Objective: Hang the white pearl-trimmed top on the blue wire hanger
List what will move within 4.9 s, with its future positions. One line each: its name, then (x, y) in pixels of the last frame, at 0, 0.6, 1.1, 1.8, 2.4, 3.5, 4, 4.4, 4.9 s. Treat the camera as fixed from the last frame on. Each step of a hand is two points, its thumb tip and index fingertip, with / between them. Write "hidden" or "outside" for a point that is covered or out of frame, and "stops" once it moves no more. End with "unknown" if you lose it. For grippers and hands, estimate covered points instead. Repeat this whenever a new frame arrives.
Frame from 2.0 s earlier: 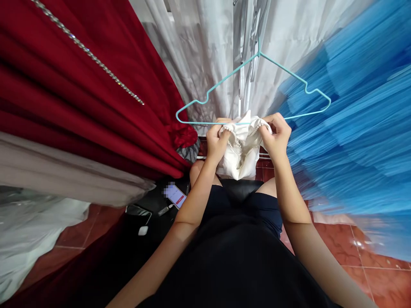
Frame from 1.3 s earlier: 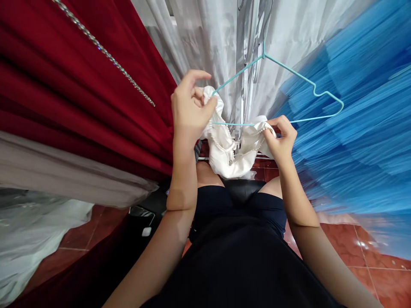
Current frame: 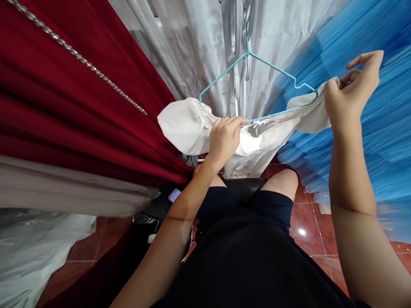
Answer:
white pearl-trimmed top: (248, 141) (250, 142) (250, 142) (247, 147) (239, 146) (253, 144) (258, 143) (259, 148) (259, 148)
left hand: (237, 127)/(249, 126) (240, 124)/(252, 123) (238, 125)/(250, 123) (238, 123)/(248, 122) (209, 111)/(203, 95) (234, 123)/(239, 124) (235, 127)/(240, 126) stops
right hand: (331, 87)/(350, 72) (317, 86)/(328, 70) (292, 101)/(306, 105) (269, 113)/(270, 110) (253, 114)/(260, 129) (260, 123)/(257, 124) (287, 100)/(305, 81) (324, 84)/(310, 86) (295, 127)/(290, 125)

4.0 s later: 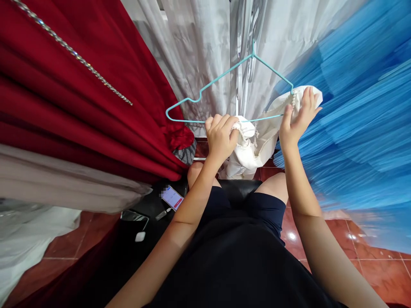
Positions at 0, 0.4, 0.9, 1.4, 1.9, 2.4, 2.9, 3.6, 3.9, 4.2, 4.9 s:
blue wire hanger: (247, 94) (248, 94) (249, 94) (252, 93) (256, 93) (260, 94) (262, 93) (253, 92) stops
white pearl-trimmed top: (256, 145) (257, 150) (257, 150) (239, 149) (223, 156) (227, 155) (236, 147) (247, 141) stops
left hand: (234, 128)/(239, 127) (232, 128)/(237, 127) (235, 128)/(240, 127) (230, 137)/(237, 126) (168, 113)/(161, 113) (215, 89)/(201, 83) (248, 123)/(245, 127) (242, 123)/(239, 131) (241, 122)/(239, 130) (240, 122)/(238, 130) (243, 122)/(242, 129)
right hand: (287, 105)/(305, 89) (323, 93)/(310, 93) (293, 132)/(288, 130) (260, 124)/(253, 125) (262, 123)/(256, 125) (265, 125)/(259, 127) (274, 131)/(267, 124) (323, 95)/(329, 86) (319, 109)/(324, 100) (311, 121)/(316, 110) (278, 123)/(280, 119)

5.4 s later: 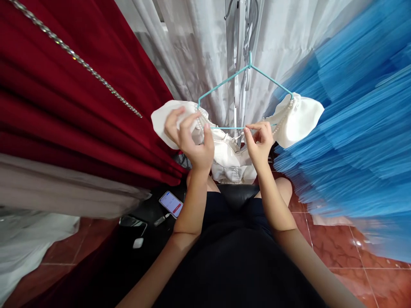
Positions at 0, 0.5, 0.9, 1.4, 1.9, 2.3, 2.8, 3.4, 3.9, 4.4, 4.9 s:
white pearl-trimmed top: (235, 151) (230, 145) (242, 149) (248, 153) (251, 155) (244, 152) (229, 161) (223, 159) (233, 151) (238, 159) (242, 155)
left hand: (209, 124)/(203, 111) (156, 109)/(160, 106) (222, 135)/(224, 133) (225, 132)/(231, 132) (228, 131)/(232, 133) (231, 131)/(237, 130) (194, 147)/(192, 141) (196, 104)/(187, 89) (231, 128)/(235, 125) (234, 130)/(242, 132) (234, 132)/(242, 134)
right hand: (246, 127)/(246, 129) (247, 124)/(248, 127) (245, 127)/(245, 128) (288, 112)/(290, 96) (324, 124)/(318, 115) (264, 137)/(257, 124) (252, 130)/(249, 131) (253, 135)/(250, 133) (254, 134)/(250, 130) (303, 138)/(305, 133) (310, 99)/(314, 97)

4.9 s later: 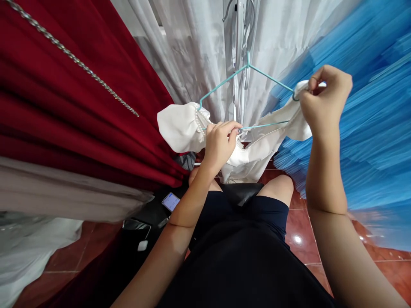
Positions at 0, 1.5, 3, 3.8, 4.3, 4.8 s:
white pearl-trimmed top: (244, 152) (236, 151) (256, 157) (227, 160) (220, 153) (229, 153)
left hand: (235, 130)/(243, 132) (183, 137)/(182, 133) (238, 129)/(243, 130) (187, 145)/(178, 137) (179, 97)/(171, 79) (226, 113)/(229, 111)
right hand: (307, 96)/(311, 93) (235, 126)/(236, 131) (299, 138)/(297, 129) (254, 127)/(256, 132) stops

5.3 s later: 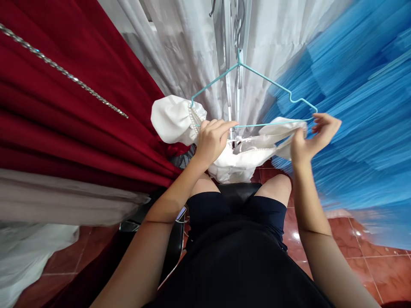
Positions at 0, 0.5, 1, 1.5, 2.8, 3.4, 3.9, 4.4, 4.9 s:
white pearl-trimmed top: (235, 156) (239, 152) (232, 154) (226, 148) (244, 153) (249, 154) (243, 154) (237, 152) (220, 163)
left hand: (225, 128)/(238, 125) (224, 131)/(238, 128) (224, 131)/(232, 127) (166, 109)/(174, 97) (226, 132)/(232, 130) (226, 131)/(233, 131) (229, 130)/(236, 130) (227, 135)/(234, 131) (166, 133)/(155, 132)
right hand: (301, 124)/(309, 115) (303, 87)/(311, 78) (237, 126)/(239, 132) (238, 126)/(239, 131) (269, 116)/(273, 103) (324, 108)/(316, 102) (263, 136)/(263, 129) (246, 130)/(250, 131) (248, 129)/(253, 128)

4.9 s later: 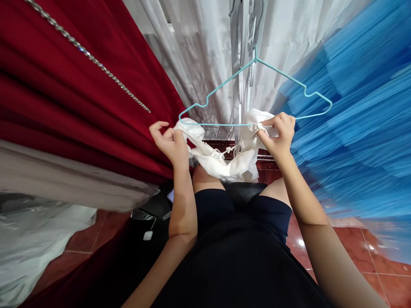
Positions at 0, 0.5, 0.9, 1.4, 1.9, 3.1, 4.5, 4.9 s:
white pearl-trimmed top: (227, 159) (233, 155) (238, 153) (244, 159) (249, 148) (246, 150) (239, 148) (233, 142)
left hand: (178, 127)/(169, 126) (205, 93)/(190, 77) (237, 121)/(244, 120) (239, 126)/(246, 128) (236, 127)/(246, 129) (237, 127)/(245, 130) (208, 119)/(206, 100) (151, 100)/(153, 88)
right hand: (257, 127)/(262, 127) (256, 128)/(262, 129) (256, 125)/(262, 128) (297, 131)/(302, 124) (328, 93)/(343, 81) (320, 125)/(327, 115) (244, 124)/(248, 129) (243, 123)/(248, 128)

